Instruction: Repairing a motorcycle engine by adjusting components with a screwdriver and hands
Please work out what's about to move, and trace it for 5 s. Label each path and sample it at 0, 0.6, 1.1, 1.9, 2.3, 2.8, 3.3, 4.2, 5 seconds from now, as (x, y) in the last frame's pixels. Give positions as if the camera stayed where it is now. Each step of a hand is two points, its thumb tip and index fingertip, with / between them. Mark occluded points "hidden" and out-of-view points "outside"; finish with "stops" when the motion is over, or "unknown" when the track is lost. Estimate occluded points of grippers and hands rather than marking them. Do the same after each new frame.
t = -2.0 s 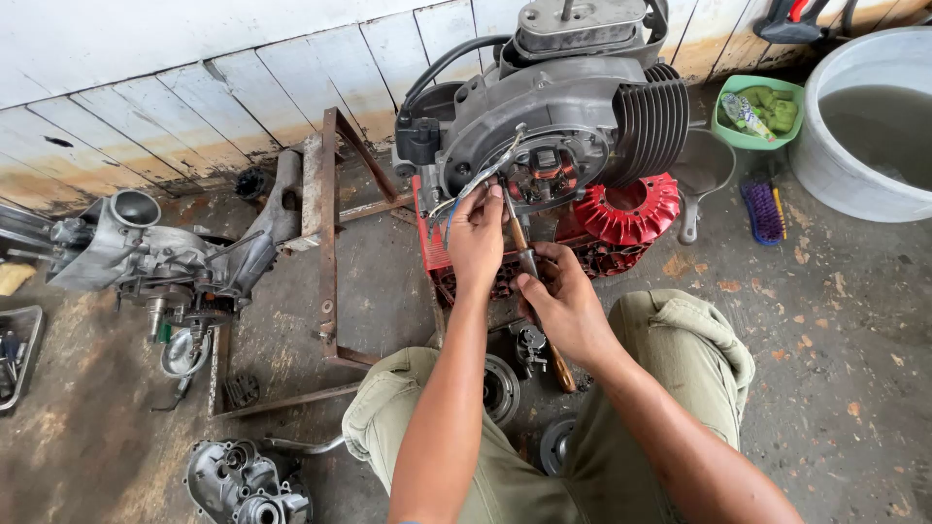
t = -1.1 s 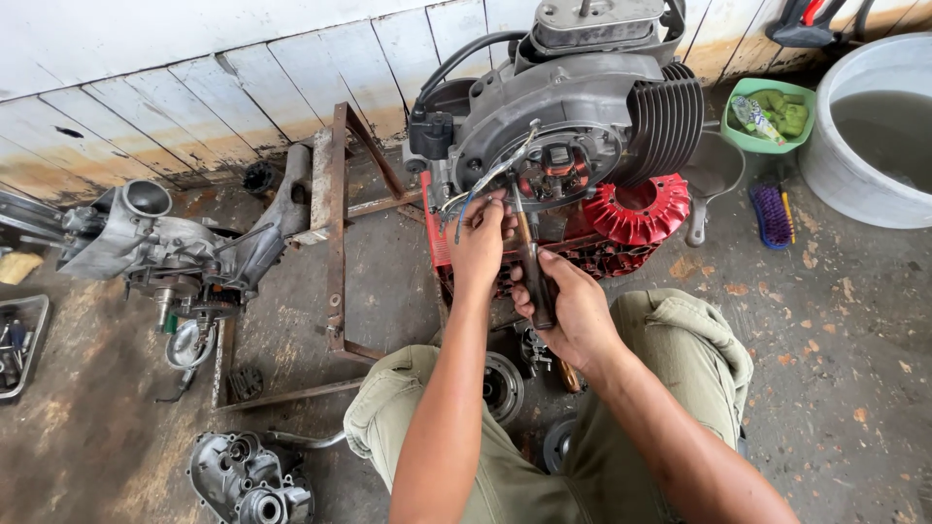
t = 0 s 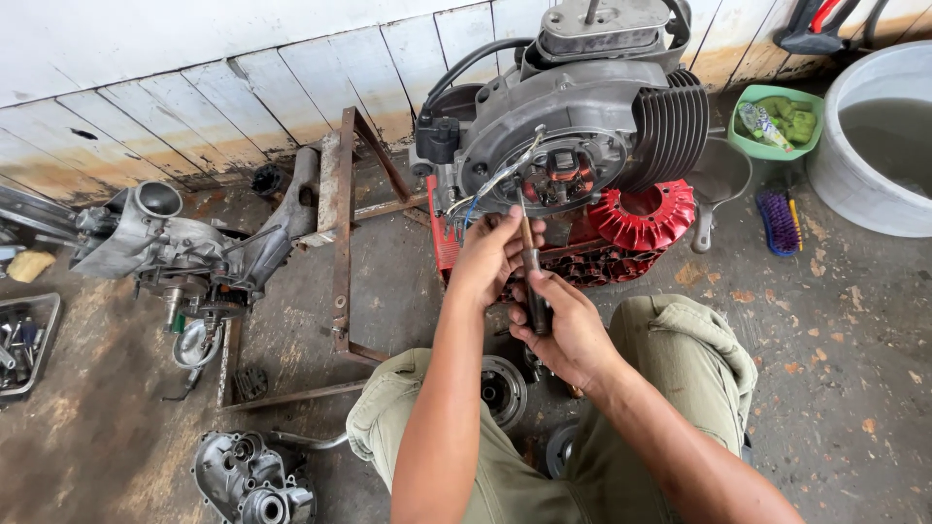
left hand: (518, 204)/(511, 219) (524, 226)/(504, 222) (524, 224)/(514, 223) (532, 220)/(509, 222) (534, 221)/(512, 222) (533, 217)/(511, 219) (524, 229)/(506, 222) (531, 219)/(508, 219) (541, 216)/(504, 221)

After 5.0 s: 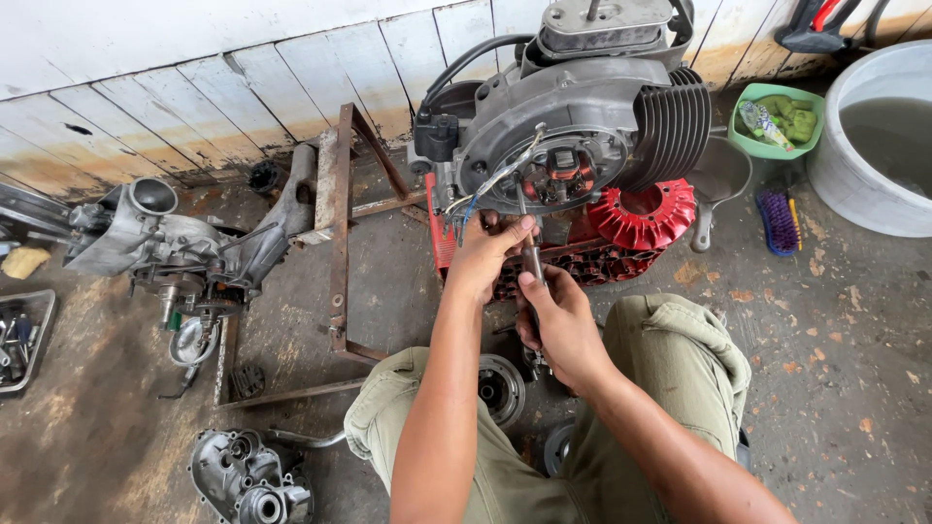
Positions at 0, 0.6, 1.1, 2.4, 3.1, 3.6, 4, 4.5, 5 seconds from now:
dark-handled screwdriver: (530, 259) (529, 256) (533, 255) (634, 263) (595, 256) (584, 252) (576, 257) stops
small metal screw: hidden hidden hidden (584, 201) (570, 202) (566, 192) stops
left hand: (539, 215)/(502, 220) (535, 209)/(501, 218) (506, 197)/(502, 218) (577, 198)/(577, 185) (573, 210)/(571, 204) (570, 211)/(567, 193) (563, 209)/(561, 192) stops
right hand: (530, 270)/(523, 273) (537, 270)/(516, 271) (544, 266)/(520, 261) (650, 294)/(656, 281) (598, 291)/(606, 297) (584, 277)/(590, 287) (576, 280)/(583, 290) (578, 272)/(583, 281) (571, 277)/(582, 275)

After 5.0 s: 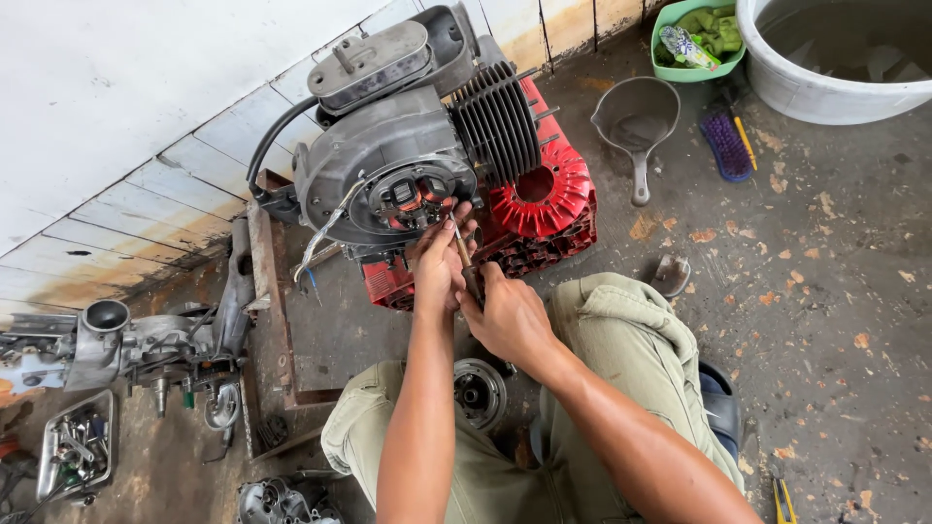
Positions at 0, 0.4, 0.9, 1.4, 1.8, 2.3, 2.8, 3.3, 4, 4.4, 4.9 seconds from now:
dark-handled screwdriver: (469, 271) (473, 268) (475, 268) (472, 259) (476, 277) (372, 367) (376, 374) (375, 369) (380, 358) (396, 346) (481, 270)
small metal screw: (450, 213) (452, 213) (453, 212) (454, 210) (456, 218) (303, 336) (300, 350) (300, 342) (308, 329) (338, 297) (449, 210)
left hand: (450, 223)/(455, 208) (452, 224)/(455, 203) (453, 223)/(456, 212) (457, 217)/(455, 221) (457, 221)/(453, 215) (324, 347)/(311, 337) (288, 350)/(297, 349) (293, 347)/(302, 338) (303, 331)/(311, 329) (339, 302)/(349, 302) (450, 215)/(456, 210)
right hand: (468, 296)/(484, 288) (474, 295)/(491, 280) (480, 284)/(492, 277) (474, 269)/(475, 266) (471, 275)/(478, 267) (375, 376)/(375, 360) (376, 371)/(367, 363) (383, 375)/(371, 362) (386, 362)/(378, 349) (399, 357)/(396, 337) (474, 277)/(479, 257)

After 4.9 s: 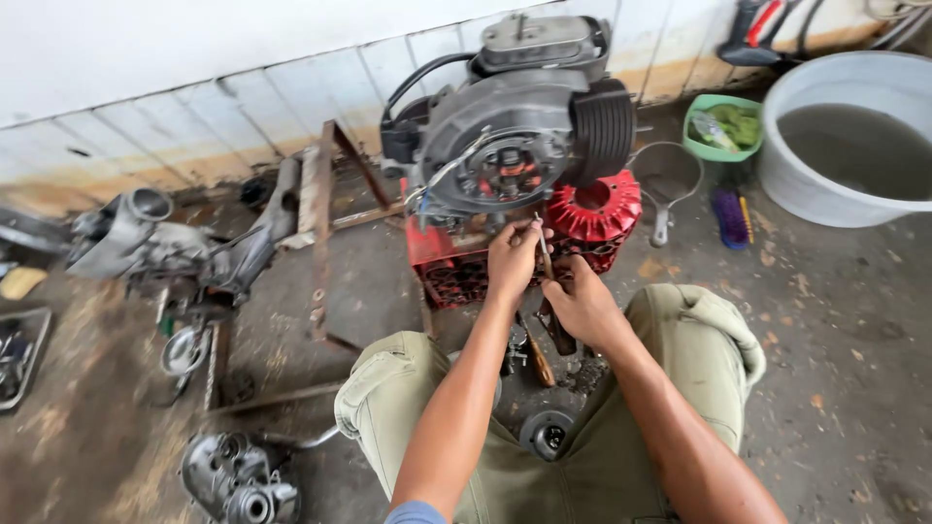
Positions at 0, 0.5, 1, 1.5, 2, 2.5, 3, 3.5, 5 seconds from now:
dark-handled screwdriver: (550, 279) (576, 252) (571, 254) (573, 254) (568, 251) (569, 249) (561, 250) (562, 261) (566, 259)
small metal screw: (536, 220) (566, 205) (560, 206) (563, 207) (554, 207) (550, 206) (551, 207) (552, 209) hidden
left hand: (537, 224)/(539, 223) (569, 215)/(567, 205) (564, 215)/(563, 198) (565, 218)/(565, 202) (558, 216)/(558, 203) (554, 216)/(554, 203) (552, 217)/(551, 211) (550, 215)/(552, 213) (565, 225)/(578, 225)
right hand: (545, 282)/(549, 269) (574, 257)/(576, 250) (567, 256)/(573, 246) (568, 257)/(575, 246) (568, 256)/(571, 247) (567, 257)/(569, 246) (564, 256)/(565, 247) (569, 247)/(561, 244) (573, 252)/(561, 267)

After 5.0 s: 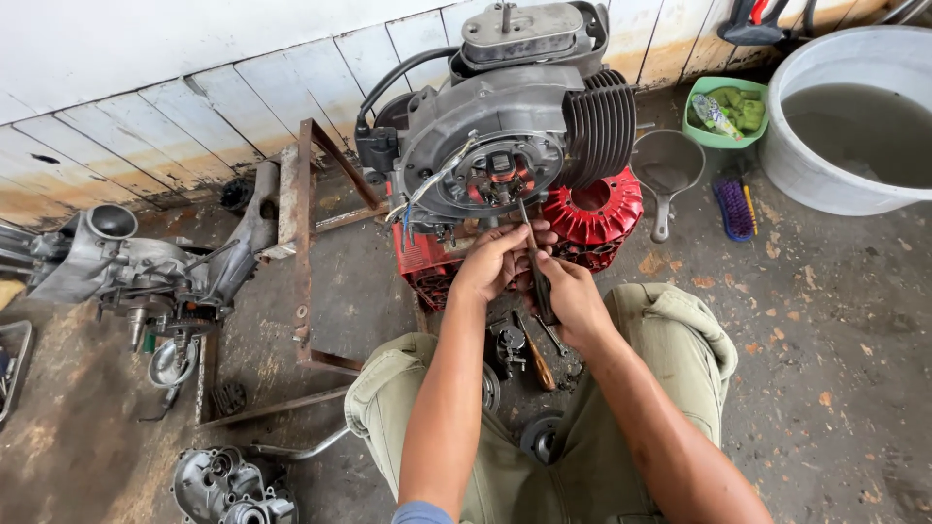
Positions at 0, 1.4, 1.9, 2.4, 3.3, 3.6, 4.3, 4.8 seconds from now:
left hand: (530, 224)/(543, 222) (537, 233)/(543, 234) (539, 229)/(538, 236) (544, 226)/(537, 234) (543, 229)/(542, 228) (534, 227)/(550, 229) (539, 223)/(547, 229) (547, 228)/(539, 240)

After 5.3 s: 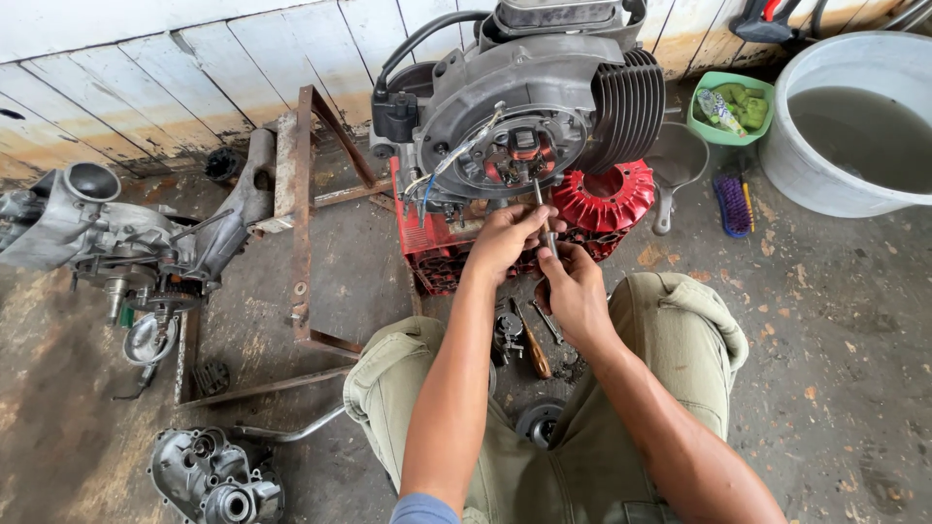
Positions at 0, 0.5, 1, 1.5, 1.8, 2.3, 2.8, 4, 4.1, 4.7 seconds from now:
dark-handled screwdriver: (548, 242) (545, 239) (540, 239) (499, 246) (496, 241) (495, 240) (493, 239) (572, 217) stops
left hand: (552, 207)/(555, 216) (555, 207)/(556, 219) (549, 208)/(555, 214) (495, 210)/(502, 217) (495, 206)/(504, 207) (496, 204)/(507, 202) (493, 198)/(503, 197) (568, 192)/(581, 184) (567, 189)/(582, 182) (568, 185)/(586, 178)
right hand: (547, 250)/(546, 249) (545, 248)/(535, 250) (547, 241)/(534, 250) (509, 263)/(497, 255) (500, 257)/(488, 252) (501, 254)/(486, 254) (503, 244)/(482, 245) (577, 250)/(583, 222) (577, 247)/(583, 220) (594, 226)/(582, 207)

